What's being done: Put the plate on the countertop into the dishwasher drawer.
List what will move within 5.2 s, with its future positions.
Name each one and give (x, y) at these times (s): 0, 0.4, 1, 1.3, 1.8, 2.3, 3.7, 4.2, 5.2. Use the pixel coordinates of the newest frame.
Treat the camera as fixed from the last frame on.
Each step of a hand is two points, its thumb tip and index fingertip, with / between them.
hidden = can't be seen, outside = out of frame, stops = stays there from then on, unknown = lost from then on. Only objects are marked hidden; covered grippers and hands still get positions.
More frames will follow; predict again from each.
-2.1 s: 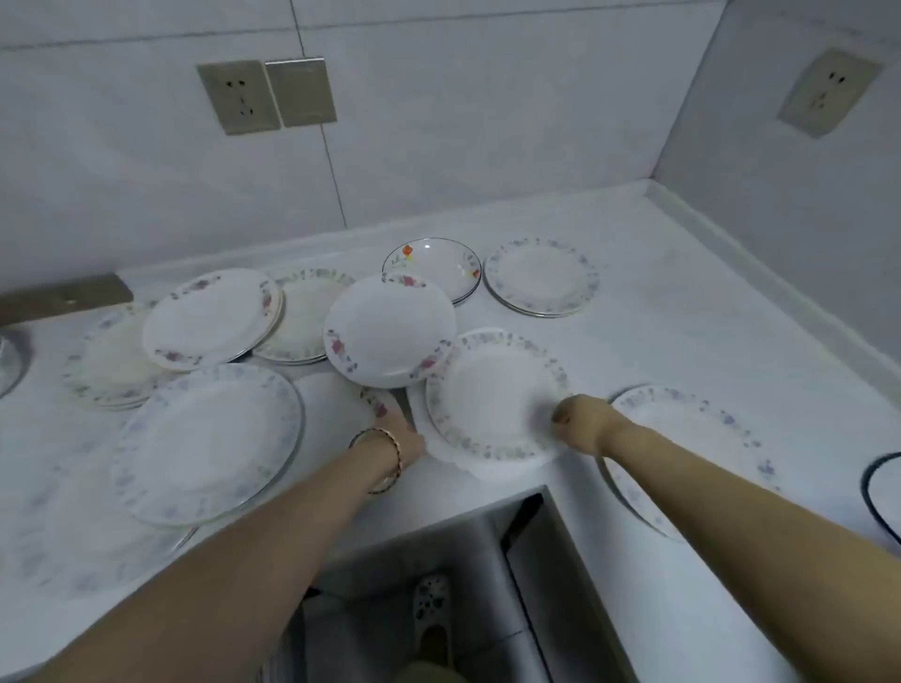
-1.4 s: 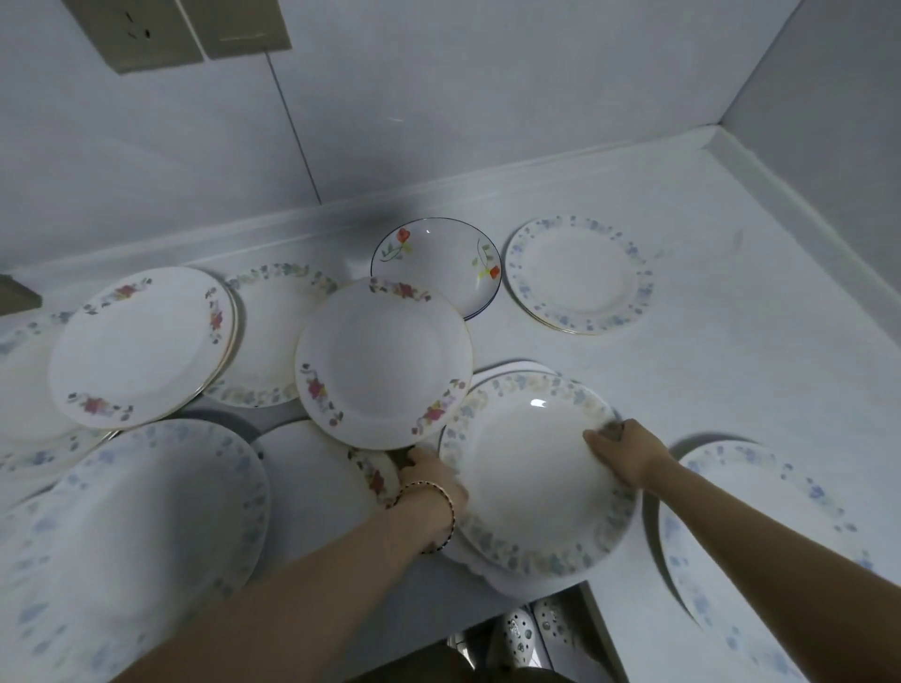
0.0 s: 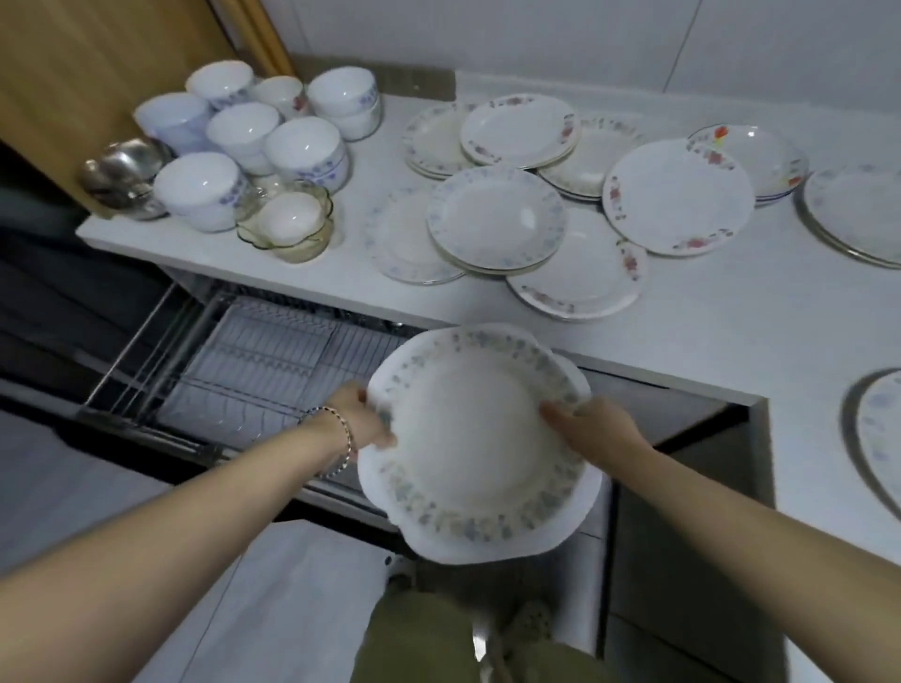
floral plate stacked on scalloped white dish: (476, 439) (343, 422) (376, 389) (389, 382) (393, 379) (390, 377) (362, 333) hidden hidden
white plate with blue floral rim: (496, 217) (496, 217) hidden hidden hidden hidden (438, 243) (300, 373) (388, 374)
left hand: (395, 443)/(375, 404) (287, 414)/(288, 401) (339, 374)/(343, 361) (355, 369)/(356, 352) (358, 371)/(365, 348) (348, 372)/(353, 347) (382, 269)/(377, 235) (241, 414)/(271, 395) (348, 365)/(346, 368)
right hand: (541, 399)/(564, 423) (399, 408)/(402, 427) (417, 403)/(425, 411) (429, 395)/(433, 400) (425, 392)/(440, 385) (420, 397)/(446, 374) (500, 280)/(507, 281) (364, 383)/(359, 373) (425, 398)/(434, 395)

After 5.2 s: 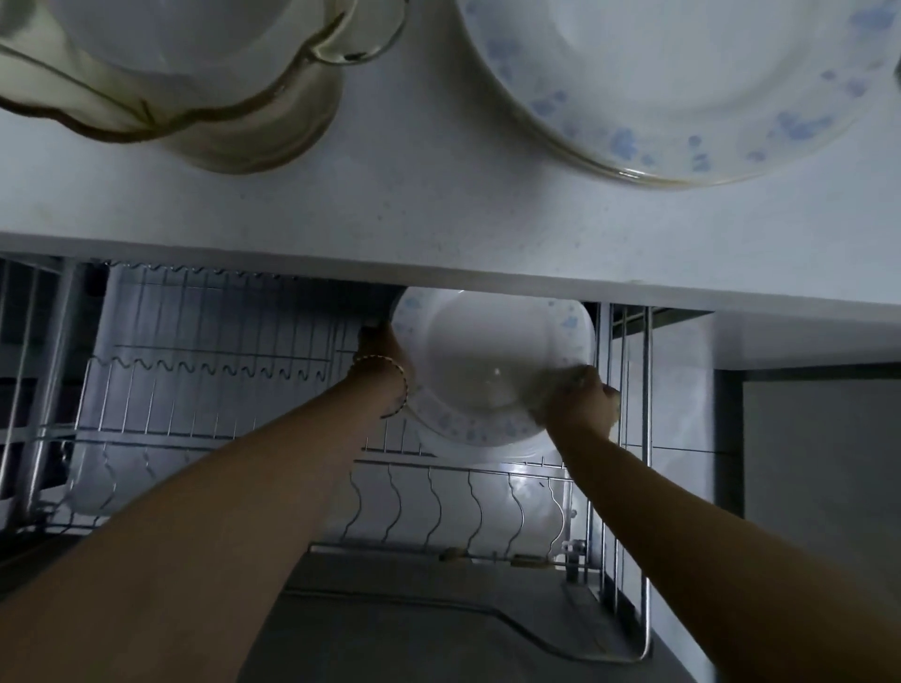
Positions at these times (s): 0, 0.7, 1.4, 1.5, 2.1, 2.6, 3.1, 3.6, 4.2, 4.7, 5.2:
white plate with blue floral rim: (490, 359) (494, 367) (545, 354) (545, 354) (545, 354) (545, 354) (545, 354) hidden hidden hidden hidden
white plate with blue floral rim: (683, 49) (683, 49) (683, 49) (683, 49) (619, 80) (620, 426) (474, 455) (505, 372) (493, 366) (488, 389) (488, 389)
left hand: (401, 350)/(391, 350) (402, 358)/(404, 363) (498, 303)/(541, 300) (553, 154)/(605, 126) (524, 90)/(473, 83) (518, 632)/(509, 508) (381, 509)/(373, 482) (408, 369)/(393, 356) (435, 391)/(414, 364) (702, 349)/(718, 339) outside
right hand: (568, 389)/(571, 375) (553, 423)/(568, 419) (610, 371)/(587, 349) (752, 190)/(691, 191) (857, 36)/(860, 52) outside (548, 507)/(574, 460) (560, 404)/(597, 387) (552, 420)/(562, 411) (886, 412)/(834, 384) outside

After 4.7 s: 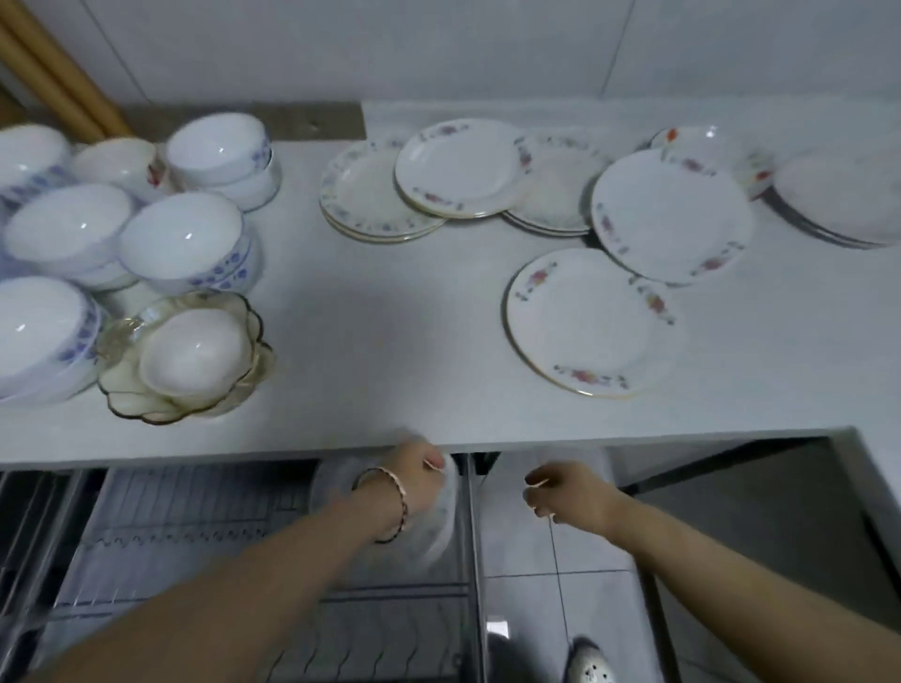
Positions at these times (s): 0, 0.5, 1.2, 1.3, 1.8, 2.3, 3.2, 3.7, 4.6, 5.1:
white plate with pink flowers: (672, 215) (672, 215) (679, 209) (684, 207) (718, 274) (489, 677) (355, 504) (341, 498) stops
white plate with pink flowers: (594, 321) (594, 321) (594, 321) (594, 321) (594, 321) (594, 321) (594, 321) (594, 321) (588, 334) (421, 496)
left hand: (435, 473)/(451, 466) (609, 327)/(614, 323) (615, 221)/(591, 231) (616, 223)/(596, 231) (585, 319)/(574, 308) outside (321, 505)/(325, 522) (352, 542)/(354, 523) (522, 348)/(511, 331) (325, 522)/(313, 488)
right hand: (522, 493)/(523, 483) (780, 340)/(757, 349) (735, 232)/(730, 239) (741, 236)/(733, 242) (790, 298)/(777, 297) (567, 618)/(551, 596) (431, 530)/(442, 508) (439, 547)/(441, 528) (651, 318)/(658, 324) (497, 479)/(518, 484)

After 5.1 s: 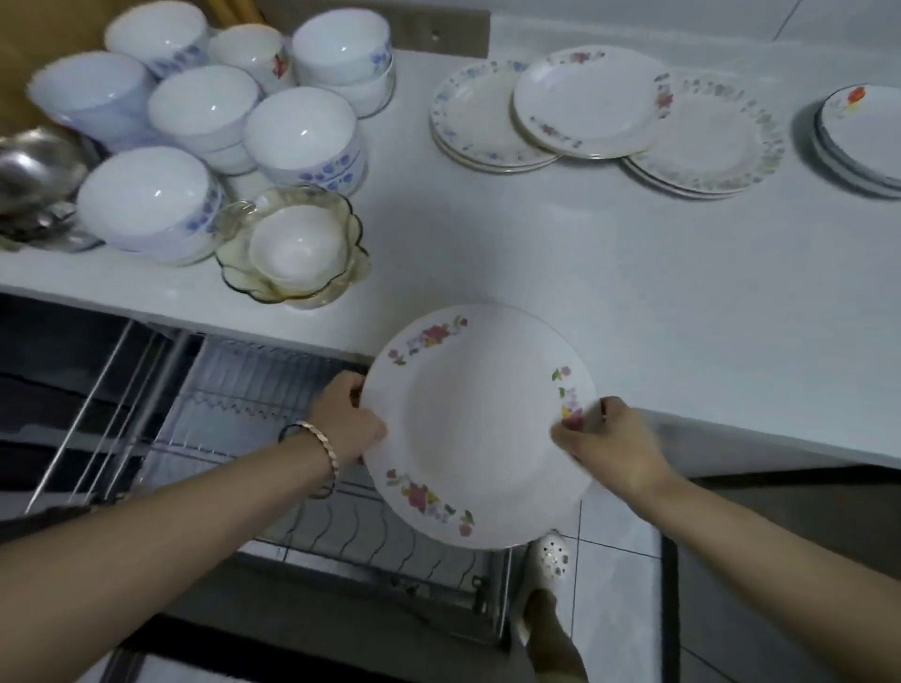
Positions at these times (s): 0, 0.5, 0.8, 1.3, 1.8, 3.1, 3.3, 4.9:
white plate with pink flowers: (480, 425) (353, 489) (389, 429) (393, 403) (404, 388) stops
white plate with blue floral rim: hidden hidden hidden hidden hidden outside outside (408, 479)
left hand: (390, 425)/(382, 393) (318, 473)/(331, 465) (361, 422)/(368, 414) (393, 441)/(390, 424) (415, 448)/(414, 431) outside outside (344, 458)/(358, 459)
right hand: (558, 428)/(582, 437) (450, 506)/(462, 510) (485, 458)/(491, 462) (468, 472)/(485, 459) (493, 485)/(497, 469) outside outside (484, 492)/(493, 489)

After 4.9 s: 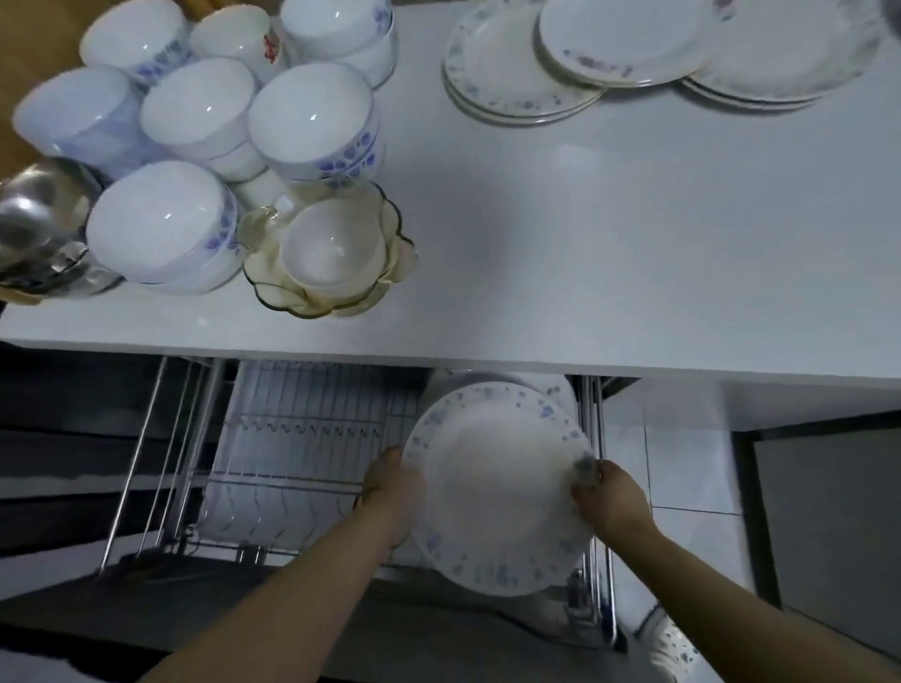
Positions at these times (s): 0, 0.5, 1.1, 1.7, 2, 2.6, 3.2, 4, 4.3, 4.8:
white plate with blue floral rim: (498, 487) (486, 425) (492, 419) (541, 426) stops
stack of dark-rimmed tulip plates: outside outside outside outside outside outside outside outside (732, 583) (487, 447)
left hand: (417, 469)/(429, 467) (438, 424)/(435, 397) (452, 453)/(449, 436) (810, 439)/(790, 430) outside outside outside outside (644, 676)/(593, 571) (432, 487)/(446, 439)
right hand: (577, 486)/(583, 480) (558, 444)/(563, 422) (543, 465)/(546, 456) outside outside outside outside outside (825, 596)/(782, 536) (544, 477)/(553, 451)

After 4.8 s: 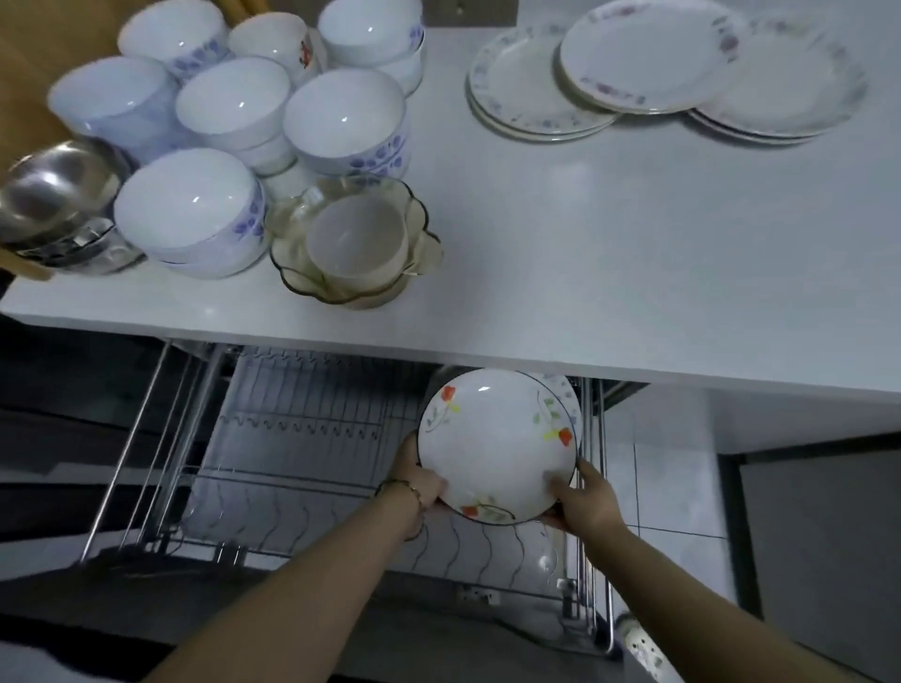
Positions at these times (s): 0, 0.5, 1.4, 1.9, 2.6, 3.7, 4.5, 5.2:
stack of dark-rimmed tulip plates: (497, 445) (495, 423) (498, 410) stops
small stack of blue floral plates: outside outside outside outside outside outside (359, 514) (337, 439)
left hand: (439, 483)/(454, 437) (447, 448)/(442, 405) outside outside outside outside (249, 559)/(240, 508) (280, 450)/(287, 439)
right hand: (550, 478)/(558, 455) (537, 457)/(548, 439) outside outside outside outside (463, 534)/(456, 529) (385, 475)/(378, 463)

